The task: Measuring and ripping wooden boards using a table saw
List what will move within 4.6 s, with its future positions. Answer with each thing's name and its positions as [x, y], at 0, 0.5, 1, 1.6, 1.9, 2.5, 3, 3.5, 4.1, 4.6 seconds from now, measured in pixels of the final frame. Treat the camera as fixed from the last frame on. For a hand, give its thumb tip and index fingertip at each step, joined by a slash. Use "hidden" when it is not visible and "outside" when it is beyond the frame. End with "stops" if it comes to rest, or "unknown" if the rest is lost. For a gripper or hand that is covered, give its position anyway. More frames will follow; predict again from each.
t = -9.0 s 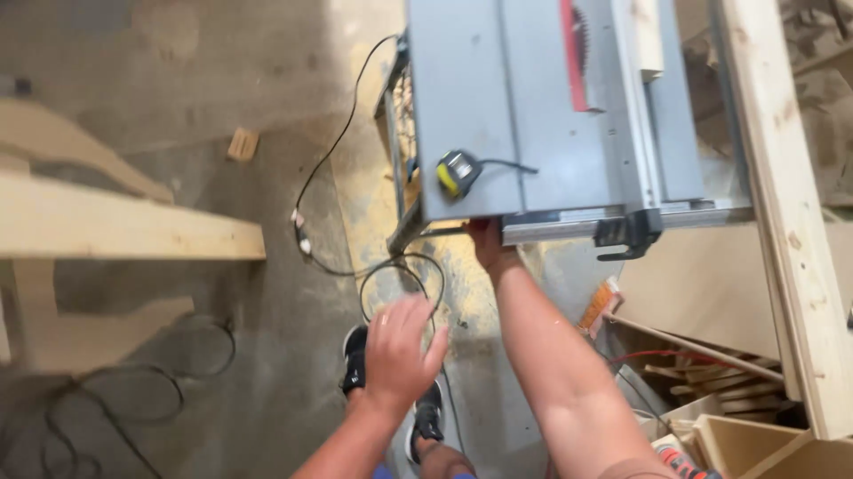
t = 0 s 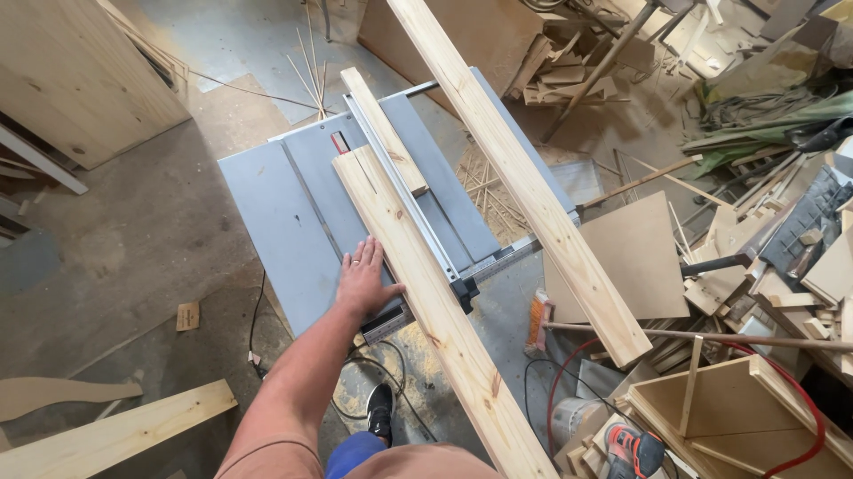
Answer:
long knotty pine board: [464, 357] [458, 348] [453, 340] [450, 329] [448, 321] [441, 308] [433, 297] [425, 285] [420, 267] [412, 255]
left hand: [411, 292]/[379, 245] [400, 276]/[369, 232] [389, 262]/[370, 227] [410, 288]/[383, 242] [406, 280]/[380, 235] [396, 263]/[375, 227] [408, 286]/[385, 242] [418, 301]/[394, 255] [423, 316]/[407, 270] [427, 323]/[414, 275]

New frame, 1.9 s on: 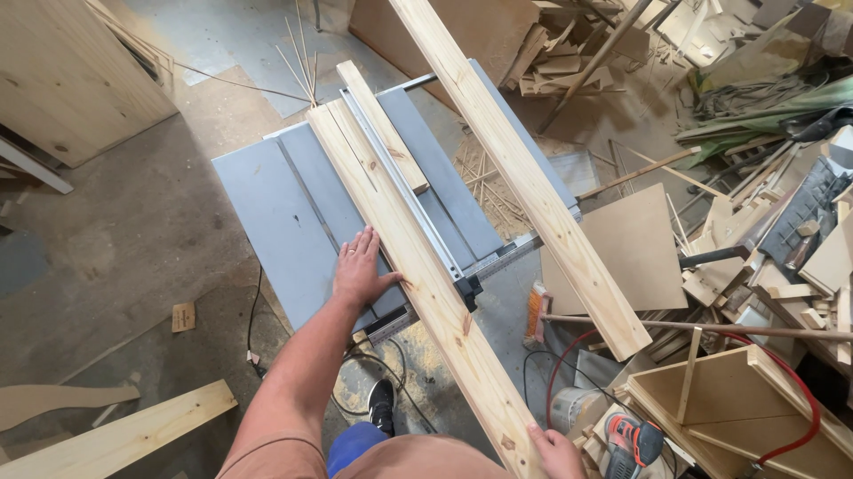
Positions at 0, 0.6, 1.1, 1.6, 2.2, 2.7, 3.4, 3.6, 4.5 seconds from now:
long knotty pine board: [446, 317] [439, 303] [431, 292] [423, 281] [418, 262] [409, 250] [399, 235] [397, 231] [389, 217]
left hand: [403, 276]/[376, 231] [393, 258]/[371, 222] [406, 282]/[382, 238] [416, 297]/[391, 250] [422, 312]/[405, 266] [426, 319]/[411, 271] [421, 310]/[402, 259] [420, 307]/[400, 256] [410, 289]/[392, 238]
right hand: [531, 422]/[545, 452] [520, 404]/[538, 432] [511, 390]/[529, 417] [503, 376]/[520, 402] [491, 357]/[511, 383] [482, 342]/[501, 367] [472, 326]/[479, 350] [469, 323]/[477, 348] [456, 303]/[473, 321]

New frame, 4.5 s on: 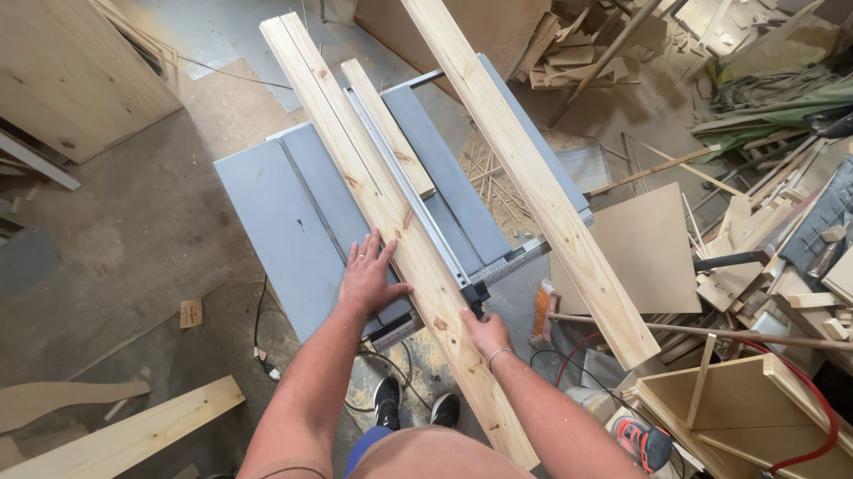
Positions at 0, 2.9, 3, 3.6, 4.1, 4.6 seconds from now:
long knotty pine board: [393, 220] [374, 194] [375, 194] [372, 181] [363, 165] [358, 155]
left hand: [414, 295]/[395, 242] [396, 261]/[376, 212] [394, 257]/[375, 209] [390, 245]/[372, 204] [380, 233]/[364, 196] [390, 246]/[372, 212]

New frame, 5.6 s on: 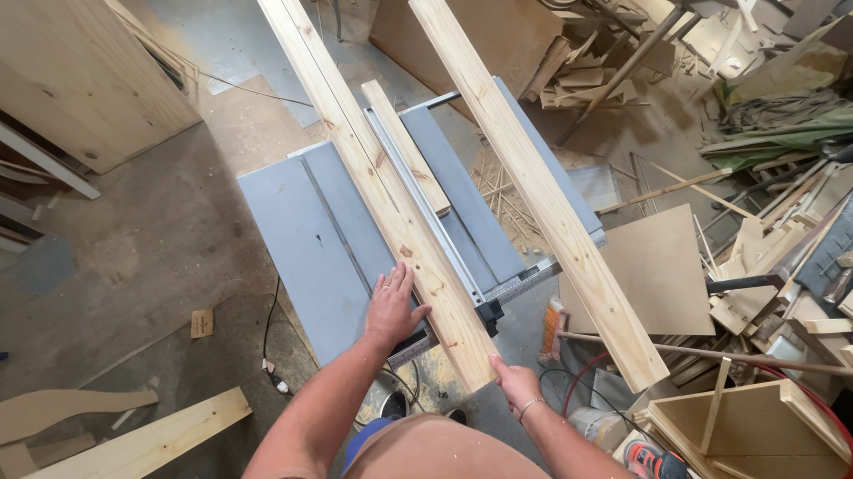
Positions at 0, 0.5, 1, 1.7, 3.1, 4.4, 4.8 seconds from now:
long knotty pine board: [367, 160] [365, 154] [361, 150] [359, 145] [334, 110] [328, 83] [328, 81]
left hand: [432, 308]/[411, 267] [457, 344]/[427, 291] [478, 388]/[446, 323] [464, 361]/[440, 308] [441, 327]/[417, 278] [427, 295]/[403, 250] [425, 290]/[401, 245]
right hand: [492, 354]/[501, 382] [487, 343]/[493, 372] [483, 336]/[487, 364] [482, 344]/[482, 352] [458, 306]/[446, 280] [444, 278]/[432, 252] [437, 258]/[430, 248]

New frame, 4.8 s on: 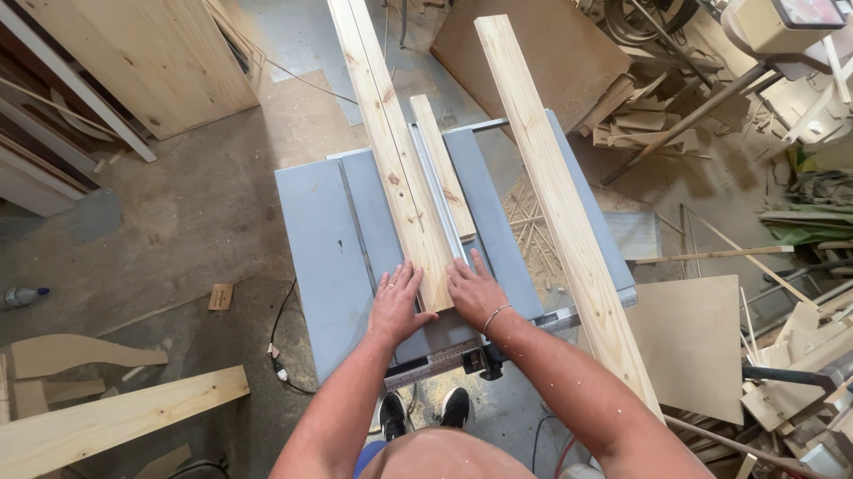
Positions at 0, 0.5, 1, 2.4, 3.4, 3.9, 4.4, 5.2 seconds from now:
long knotty pine board: [377, 97] [375, 95] [374, 89] [375, 72] [364, 64] [361, 57] [362, 51] [357, 40]
left hand: [435, 321]/[420, 270] [434, 312]/[418, 265] [428, 301]/[416, 263] [419, 280]/[407, 243] [419, 271]/[409, 238] [415, 263]/[408, 232] [412, 257]/[405, 225] [408, 246]/[401, 216]
right hand: [453, 291]/[448, 278] [452, 283]/[447, 272] [449, 273]/[444, 265] [442, 251]/[441, 249] [441, 247]/[434, 236] [436, 245]/[432, 230] [434, 233]/[431, 226] [431, 220]/[427, 216]

